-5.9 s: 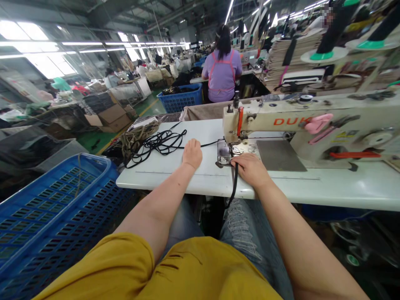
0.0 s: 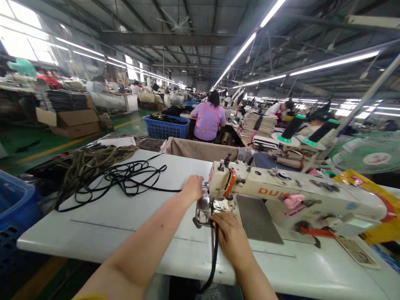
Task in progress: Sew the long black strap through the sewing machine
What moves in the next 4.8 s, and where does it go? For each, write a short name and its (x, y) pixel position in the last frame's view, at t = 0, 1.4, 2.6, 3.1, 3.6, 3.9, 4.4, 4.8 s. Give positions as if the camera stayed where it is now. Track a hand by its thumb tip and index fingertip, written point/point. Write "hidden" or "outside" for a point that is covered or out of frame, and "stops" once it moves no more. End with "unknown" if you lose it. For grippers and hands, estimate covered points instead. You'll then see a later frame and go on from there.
left hand: (202, 191)/(202, 183) (192, 177)/(191, 179) (165, 160)/(165, 161) (152, 156)/(152, 158) (138, 159)/(136, 158) (131, 157)/(130, 156) (146, 159)/(137, 154) (190, 185)/(187, 179)

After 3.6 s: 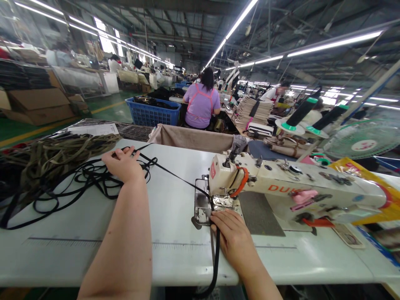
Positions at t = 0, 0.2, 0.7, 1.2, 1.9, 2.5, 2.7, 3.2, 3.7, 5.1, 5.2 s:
long black strap: (107, 180) (105, 182) (106, 179) (116, 176) (120, 175) (120, 175) (119, 174) (117, 175) (113, 173) (107, 185) (107, 184)
left hand: (119, 153)/(116, 151) (108, 151)/(107, 149) (130, 153)/(117, 146) (186, 179)/(183, 173) (193, 180)/(193, 180) (182, 167)/(180, 169) (178, 164)/(176, 166) (165, 157)/(165, 159) (154, 151)/(155, 151) (122, 143)/(115, 142) (129, 146)/(122, 145)

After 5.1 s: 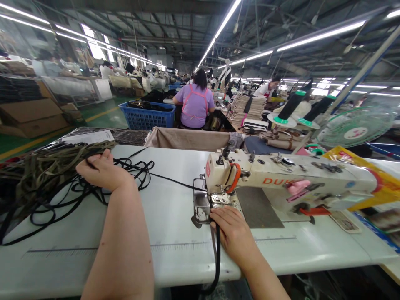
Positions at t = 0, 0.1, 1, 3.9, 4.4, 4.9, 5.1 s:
long black strap: (103, 192) (103, 191) (117, 181) (142, 172) (133, 172) (122, 172) (129, 174)
left hand: (116, 149)/(109, 149) (124, 152)/(117, 151) (196, 188)/(198, 188) unknown

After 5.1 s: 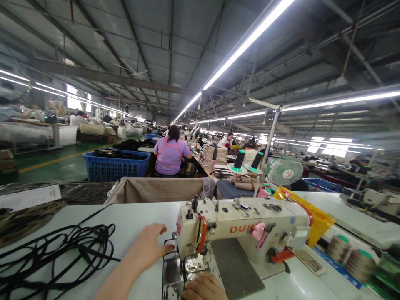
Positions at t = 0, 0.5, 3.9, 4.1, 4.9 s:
long black strap: (72, 250) (72, 251) (7, 286) (23, 276) (44, 269)
left hand: (168, 244)/(166, 234) (166, 248)/(167, 253) (41, 232)/(48, 224) (79, 220)/(61, 211) (164, 244)/(166, 245)

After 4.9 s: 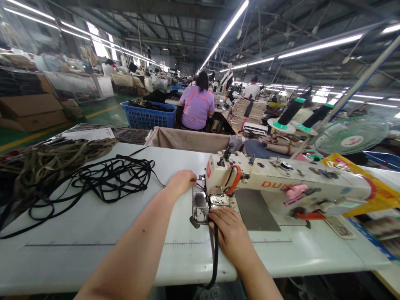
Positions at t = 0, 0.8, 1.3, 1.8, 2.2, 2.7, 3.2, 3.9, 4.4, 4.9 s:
long black strap: (116, 179) (119, 177) (116, 177) (110, 178) (106, 180) (102, 187) (103, 184) (115, 177) stops
left hand: (194, 183)/(195, 184) (180, 166)/(179, 168) (166, 160)/(166, 162) (150, 156)/(151, 157) (135, 153)/(136, 155) (110, 159)/(109, 157) (124, 157)/(117, 150) (193, 181)/(195, 183) (186, 172)/(187, 173) (176, 163)/(176, 166)

